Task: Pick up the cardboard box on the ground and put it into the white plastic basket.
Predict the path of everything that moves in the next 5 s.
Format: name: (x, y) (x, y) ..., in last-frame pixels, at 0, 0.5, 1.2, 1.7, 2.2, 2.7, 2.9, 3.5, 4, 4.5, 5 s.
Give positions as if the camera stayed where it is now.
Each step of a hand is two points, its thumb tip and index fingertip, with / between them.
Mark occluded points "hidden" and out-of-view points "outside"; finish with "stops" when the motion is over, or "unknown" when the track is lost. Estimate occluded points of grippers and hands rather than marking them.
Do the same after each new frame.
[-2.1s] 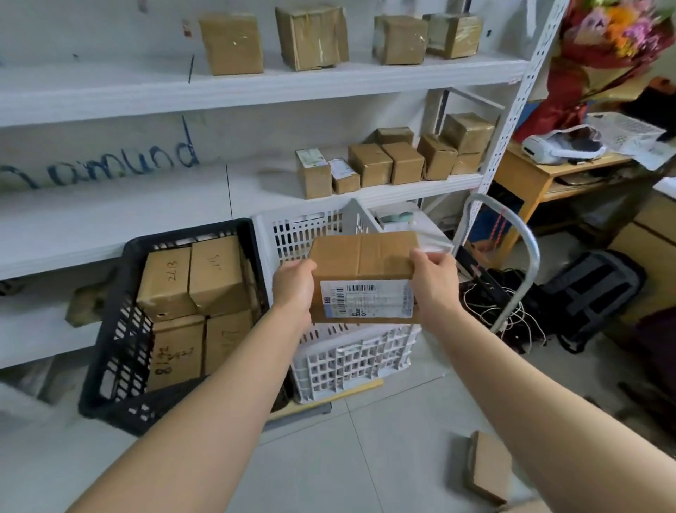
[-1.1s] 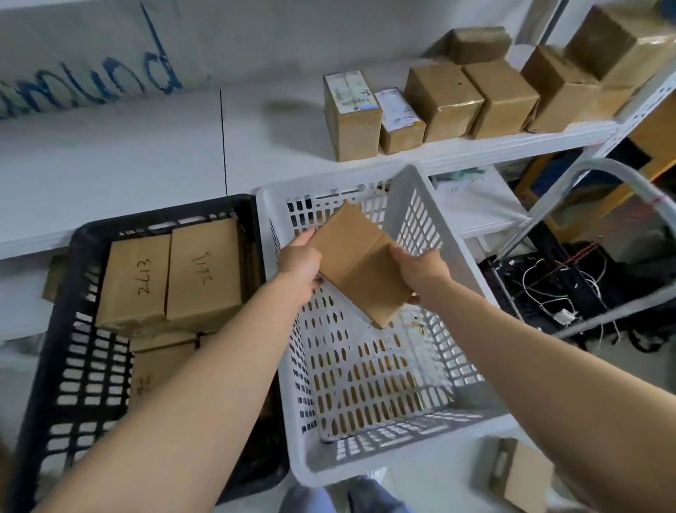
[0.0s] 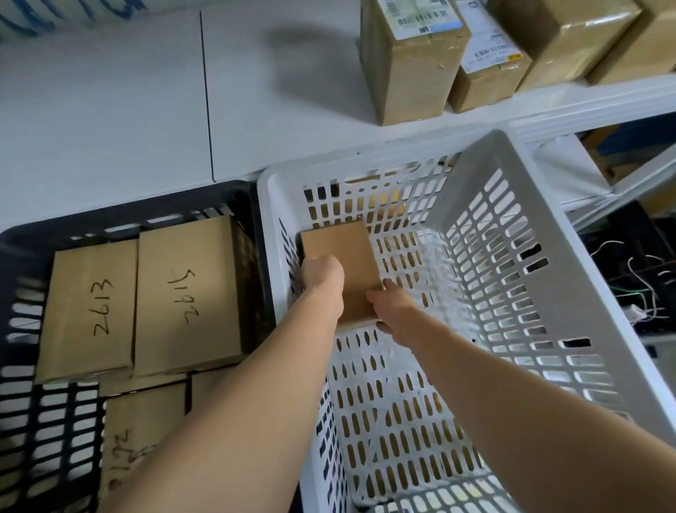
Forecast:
brown cardboard box with side shipping label: (342, 270) (346, 287) stops
left hand: (327, 269)/(325, 263) (386, 181)/(388, 170) unknown
right hand: (373, 294)/(381, 281) (439, 197)/(420, 204) unknown

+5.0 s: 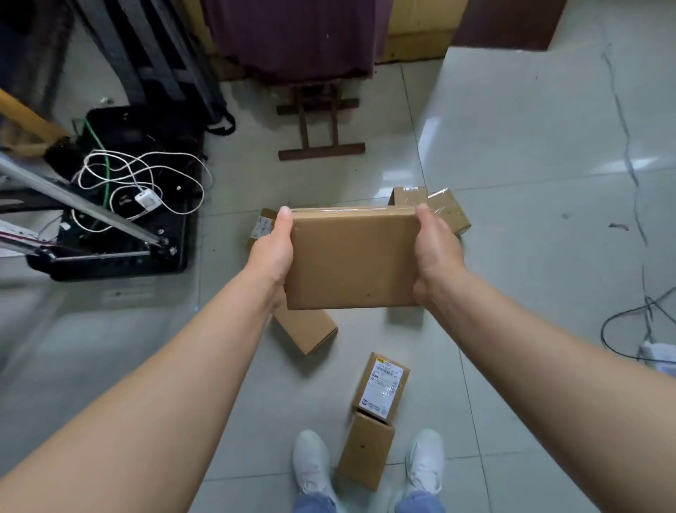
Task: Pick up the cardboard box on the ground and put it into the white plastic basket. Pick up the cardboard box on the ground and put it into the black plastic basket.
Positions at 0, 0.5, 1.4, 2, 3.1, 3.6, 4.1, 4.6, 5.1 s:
large cardboard box with long white label: (353, 258) hidden hidden hidden hidden outside outside outside outside

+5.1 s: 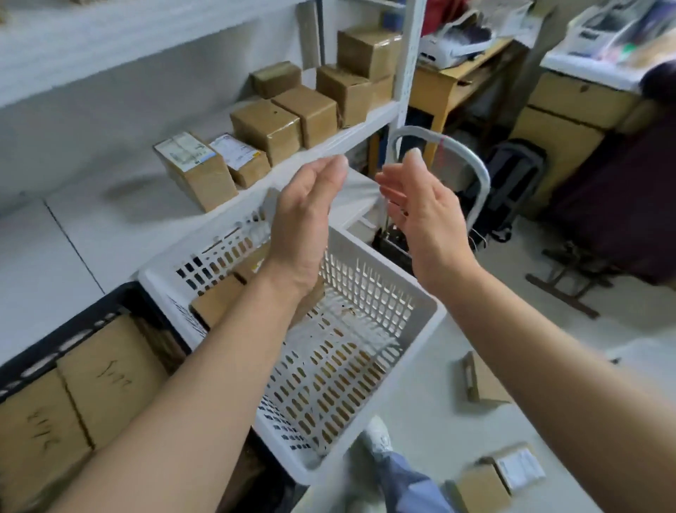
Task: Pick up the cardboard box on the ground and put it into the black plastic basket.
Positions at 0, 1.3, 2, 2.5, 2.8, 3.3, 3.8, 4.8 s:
cardboard box with white and blue label: (486, 379) (486, 379) (486, 379) (491, 383) (519, 379) (644, 323) outside (352, 348)
left hand: (345, 154)/(350, 152) outside (530, 348)/(523, 351) (498, 361)/(489, 360) (513, 353)/(511, 357) (615, 280)/(605, 296) outside (241, 346)/(256, 365)
right hand: (408, 150)/(375, 171) outside (558, 385)/(542, 389) (515, 393)/(499, 393) (556, 388)/(537, 387) outside outside (415, 276)/(401, 263)

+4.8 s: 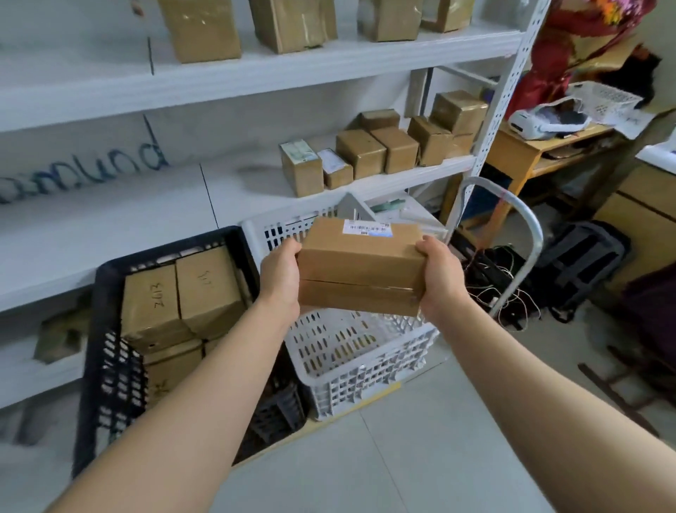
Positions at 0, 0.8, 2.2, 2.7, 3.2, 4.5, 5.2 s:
cardboard box with white and blue label: (360, 265) (334, 280) (314, 323) stops
left hand: (298, 246)/(303, 255) (292, 261)/(299, 267) unknown
right hand: (415, 242)/(410, 235) (361, 258)/(366, 275) (328, 269)/(328, 275) (396, 215)/(379, 229) outside outside outside

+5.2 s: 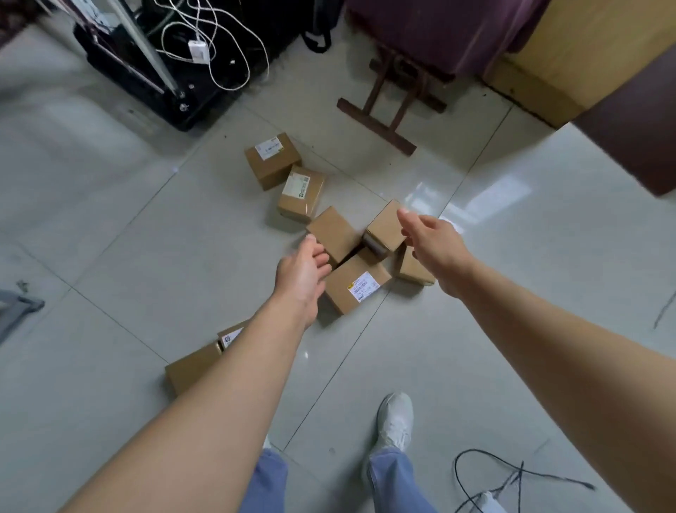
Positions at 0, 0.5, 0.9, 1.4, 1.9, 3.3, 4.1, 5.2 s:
cardboard box marked 2614: (356, 281) (354, 281) (354, 282) (333, 273) (209, 207) hidden hidden hidden
left hand: (315, 237)/(329, 249) (334, 286)/(337, 290) (334, 282)/(338, 285) (292, 263)/(295, 273) outside unknown
right hand: (399, 207)/(394, 221) (374, 259)/(378, 267) (371, 265)/(378, 273) (364, 240)/(367, 265) (251, 19)/(303, 164) unknown

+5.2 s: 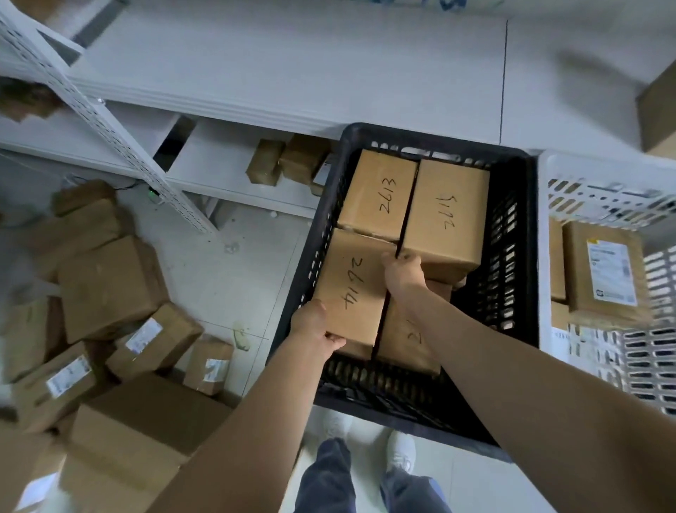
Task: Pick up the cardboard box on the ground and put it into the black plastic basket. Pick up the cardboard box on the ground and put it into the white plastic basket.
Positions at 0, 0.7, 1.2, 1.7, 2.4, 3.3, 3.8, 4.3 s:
left hand: (330, 310)/(331, 308) (349, 222)/(354, 235) outside unknown
right hand: (389, 254)/(404, 255) (414, 200)/(417, 203) outside unknown

